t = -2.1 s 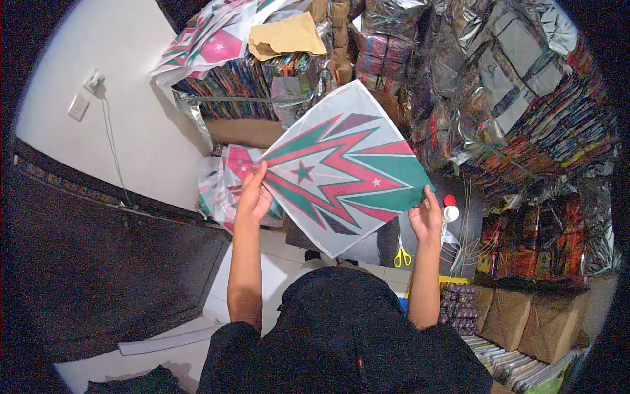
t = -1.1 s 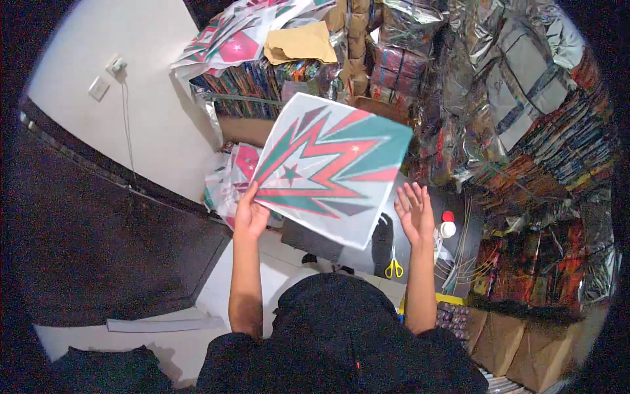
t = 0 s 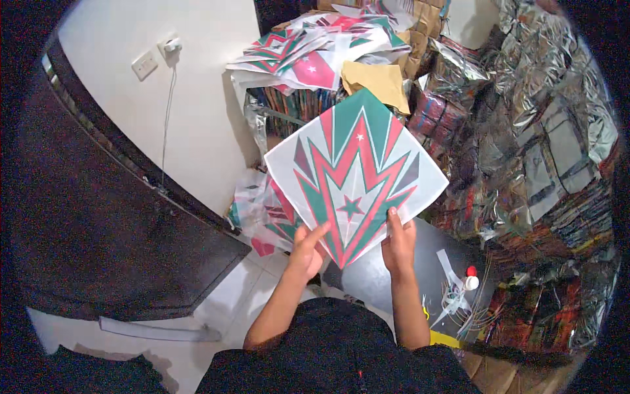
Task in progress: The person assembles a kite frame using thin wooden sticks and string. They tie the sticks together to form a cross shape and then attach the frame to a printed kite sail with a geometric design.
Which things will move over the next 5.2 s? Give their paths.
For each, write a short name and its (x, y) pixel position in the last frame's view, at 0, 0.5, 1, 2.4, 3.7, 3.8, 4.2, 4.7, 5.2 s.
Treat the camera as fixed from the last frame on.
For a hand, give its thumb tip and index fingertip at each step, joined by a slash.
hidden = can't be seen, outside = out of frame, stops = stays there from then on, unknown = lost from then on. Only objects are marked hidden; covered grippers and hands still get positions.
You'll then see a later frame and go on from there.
kite with green and red starburst design: (355, 177) (311, 122) (272, 64) (277, 54) (266, 52) stops
kite sail with three stars on a red stripe: (310, 67) (310, 67) (310, 67) (313, 64) (366, 118) (370, 128) (386, 160) (383, 217) (380, 243)
left hand: (328, 226)/(326, 211) (276, 152)/(276, 139) (251, 72)/(253, 69) (281, 77)/(294, 64) (283, 77)/(286, 57) (288, 83)/(281, 66) (330, 170)/(331, 167) (330, 236)/(330, 232) (330, 256)/(321, 246)
right hand: (392, 210)/(389, 204) (349, 145)/(347, 141) (293, 80)/(289, 82) (336, 88)/(326, 70) (417, 199)/(421, 179) (418, 214)/(422, 195) (420, 258)/(426, 243) (414, 295)/(421, 283) (405, 308)/(411, 296)

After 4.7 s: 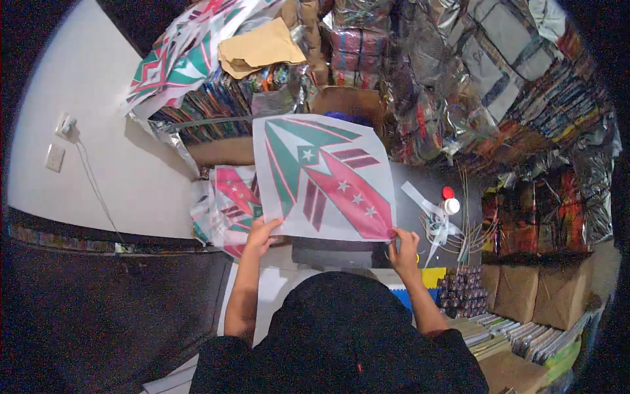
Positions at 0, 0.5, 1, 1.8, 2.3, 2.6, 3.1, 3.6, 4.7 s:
kite sail with three stars on a red stripe: (325, 177) (337, 204) (341, 205) (352, 208) stops
bunch of white sail offcut strips: (436, 222) (436, 222) (436, 222) (436, 222) (437, 224) (433, 220) (433, 222) (435, 221) (455, 224)
left hand: (279, 220)/(279, 215) (293, 238)/(282, 231) (308, 237)/(287, 219) (331, 249)/(327, 222) (332, 249)/(327, 221) (344, 252)/(338, 225) (348, 249)/(341, 224) (359, 248)/(354, 221) (364, 246)/(359, 221)
right hand: (394, 243)/(394, 230) (391, 259)/(392, 245) (399, 266)/(406, 249) (414, 257)/(426, 244) (428, 243)/(438, 232) (431, 229)/(448, 219) (441, 223)/(452, 216) (433, 226)/(456, 212) (472, 229)/(489, 225)

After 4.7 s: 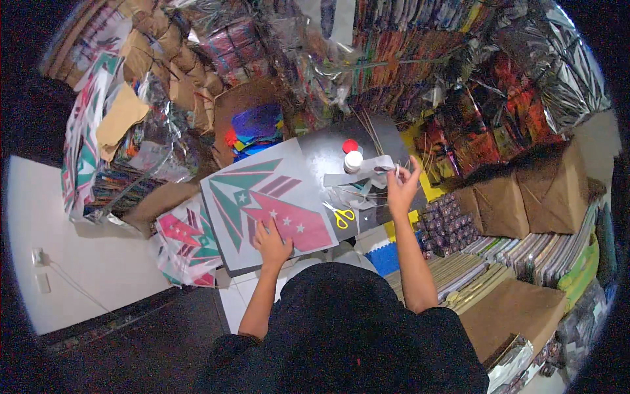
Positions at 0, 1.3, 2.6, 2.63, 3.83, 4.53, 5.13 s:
bunch of white sail offcut strips: (369, 175) (386, 192) (392, 191) (392, 191) (380, 194) stops
single cross-shaped stick kite frame: hidden hidden hidden hidden (397, 184) (389, 183) (384, 185)
bunch of thin stick kite frames: (379, 153) (379, 153) (379, 153) (379, 153) (393, 168) (389, 173) (389, 173)
left hand: (288, 239)/(270, 218) (360, 201)/(362, 188) (372, 206)/(377, 198) (373, 206)/(378, 198) (350, 211)/(353, 201) (369, 205)/(373, 194) (378, 200)/(379, 191)
right hand: (391, 172)/(412, 158) (381, 197)/(391, 184) (405, 211)/(415, 195) (405, 211)/(415, 195) (425, 192)/(430, 186) (408, 209)/(415, 204) (395, 228)/(403, 221)

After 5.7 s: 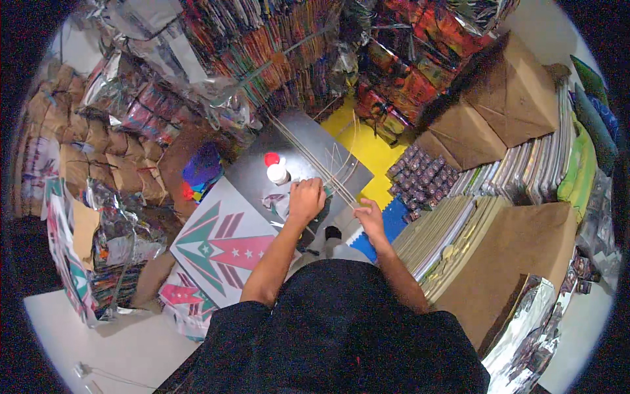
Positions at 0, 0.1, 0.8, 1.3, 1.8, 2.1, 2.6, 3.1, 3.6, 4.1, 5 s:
single cross-shaped stick kite frame: (327, 175) (326, 175) (334, 179) (334, 186) (331, 182) (328, 179) (326, 178) (321, 172) (315, 171) (339, 163) (373, 153)
bunch of thin stick kite frames: (321, 167) (321, 167) (329, 162) (327, 154) (329, 152) (328, 144) (302, 129) (261, 113) (238, 106) (238, 104) (249, 106)
left hand: (322, 191)/(318, 187) (321, 189)/(317, 186) (313, 186)/(310, 182) (304, 184)/(303, 179) (304, 183)/(302, 178) (300, 180)/(297, 174) (272, 171)/(268, 166) (241, 167)/(238, 163) (225, 167)/(222, 165) (224, 165)/(221, 163) (229, 168)/(227, 165)
right hand: (353, 213)/(362, 199) (356, 211)/(364, 197) (375, 203)/(385, 193) (381, 205)/(391, 195) (374, 208)/(383, 197) (372, 208)/(381, 197) (368, 211)/(377, 200) (366, 210)/(374, 199) (362, 209)/(369, 198) (376, 209)/(385, 199) (409, 210)/(418, 203)

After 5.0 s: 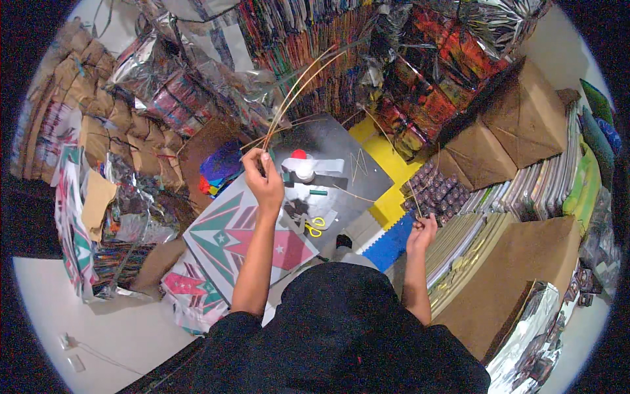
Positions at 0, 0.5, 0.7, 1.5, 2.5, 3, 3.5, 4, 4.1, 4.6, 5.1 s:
bunch of white sail offcut strips: (313, 197) (313, 197) (313, 197) (313, 197) (321, 216) (332, 202) stops
single cross-shaped stick kite frame: (394, 163) (428, 169) (431, 169) (448, 176) (420, 168) (420, 168) (420, 173) (416, 172) (415, 172) (406, 168) (373, 166)
bunch of thin stick kite frames: (289, 100) (347, 154) (350, 180) (341, 178) (339, 172) stops
left hand: (265, 154)/(263, 152) (314, 182)/(312, 177) (334, 199)/(332, 194) (344, 201)/(343, 194) (311, 227)/(310, 223) (315, 191)/(313, 177) (290, 180)/(287, 173) (306, 228)/(308, 208) (303, 227)/(304, 210) (309, 202)/(303, 189) (308, 219)/(300, 214)
right hand: (424, 218)/(432, 213) (442, 224)/(447, 220) (444, 226)/(447, 223) (450, 230)/(453, 227) (433, 219)/(439, 216) (434, 219)/(438, 215) (433, 219)/(438, 216) (430, 217)/(435, 214) (430, 217)/(435, 214) (425, 215)/(432, 210) (400, 204)/(408, 194)

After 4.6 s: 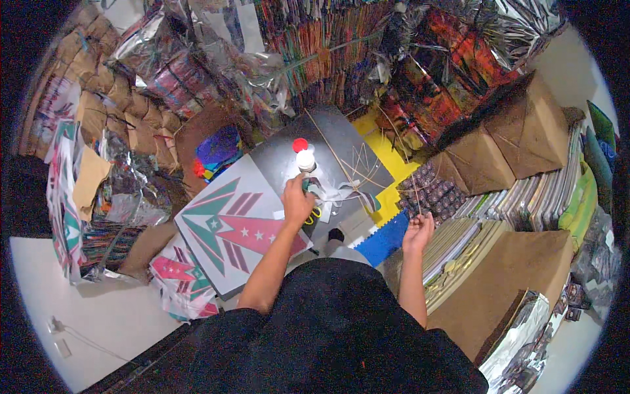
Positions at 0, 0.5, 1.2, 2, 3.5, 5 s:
single cross-shaped stick kite frame: (408, 167) (375, 162) (299, 171) (248, 225) (215, 273) (199, 263)
left hand: (307, 193)/(302, 179) (304, 210)/(297, 204) (309, 211)/(304, 196) (254, 241)/(255, 236) (216, 283)/(219, 275) (198, 274)/(199, 250)
right hand: (423, 216)/(430, 211) (399, 203)/(408, 193) (328, 207)/(332, 190) (309, 211)/(305, 205) (213, 206)/(214, 194) (206, 232)/(203, 232)

